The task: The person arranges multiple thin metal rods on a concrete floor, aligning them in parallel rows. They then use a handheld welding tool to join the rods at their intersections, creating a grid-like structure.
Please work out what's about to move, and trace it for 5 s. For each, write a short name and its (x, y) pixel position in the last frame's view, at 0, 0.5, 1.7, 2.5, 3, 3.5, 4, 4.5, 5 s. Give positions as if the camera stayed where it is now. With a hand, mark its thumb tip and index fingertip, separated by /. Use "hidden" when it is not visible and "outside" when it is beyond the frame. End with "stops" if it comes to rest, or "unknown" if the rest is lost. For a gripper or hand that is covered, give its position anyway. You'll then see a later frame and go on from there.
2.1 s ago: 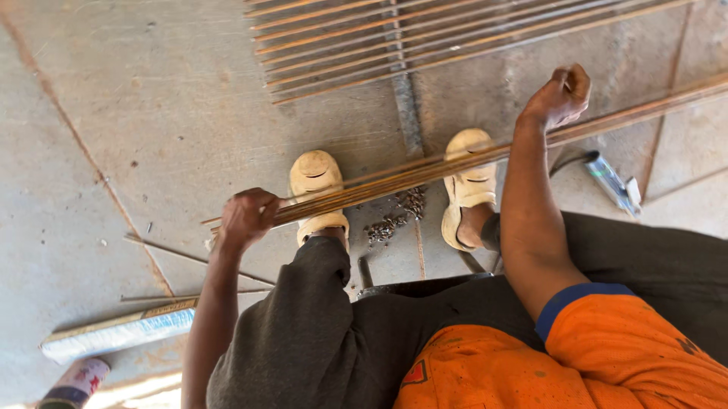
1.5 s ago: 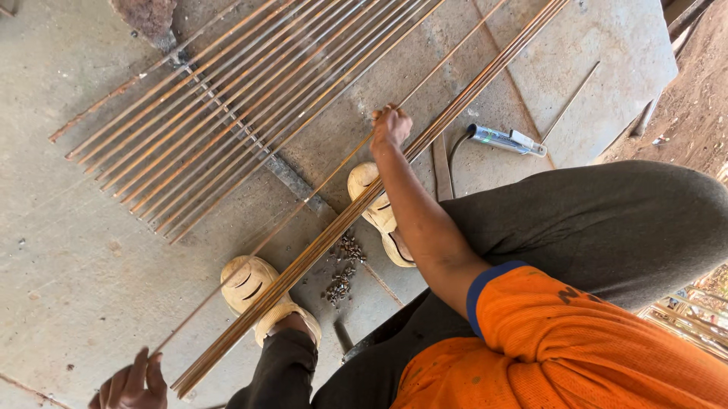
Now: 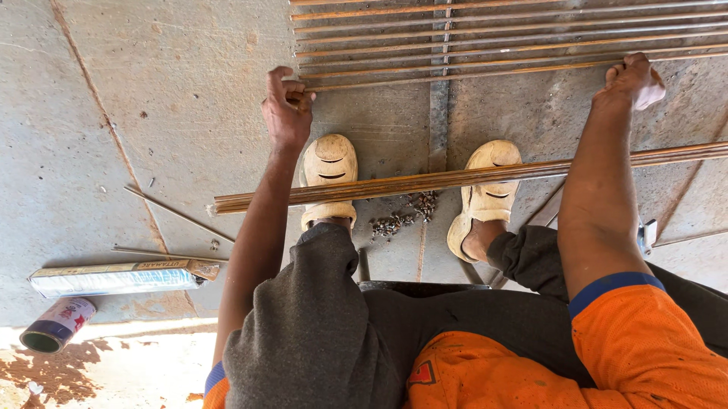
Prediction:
thin rusty metal rod: (518, 70) (517, 71) (450, 65) (526, 73) (524, 72) (533, 71) (548, 68) stops
blue welding electrode holder with electrode: (646, 236) (646, 236) (646, 236) (695, 251) (703, 249) (672, 202) (677, 136) (690, 129) (693, 130)
right hand: (630, 56)/(645, 61) (631, 55)/(635, 55) (660, 232)/(630, 227) (677, 222)/(665, 222) (670, 251)/outside (611, 237)/(703, 198) (591, 174)/(707, 140) (592, 166)/(717, 132) (598, 167)/(717, 136)

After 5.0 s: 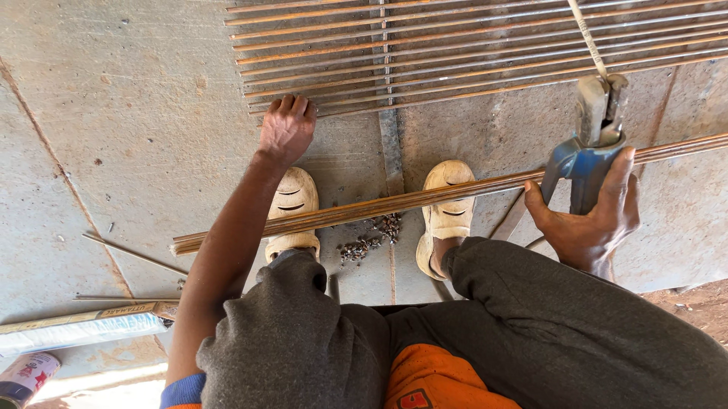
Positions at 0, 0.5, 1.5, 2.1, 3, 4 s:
thin rusty metal rod: (495, 91) (494, 92) (496, 92) (494, 91) (493, 91) (481, 84)
blue welding electrode holder with electrode: (591, 150) (589, 152) (595, 153) (589, 151) (599, 154) (585, 255)
right hand: (537, 183)/(628, 150) (535, 184)/(625, 149) (540, 183)/(630, 152) (541, 184)/(626, 154) (537, 193)/(633, 157) (611, 266)/(611, 251)

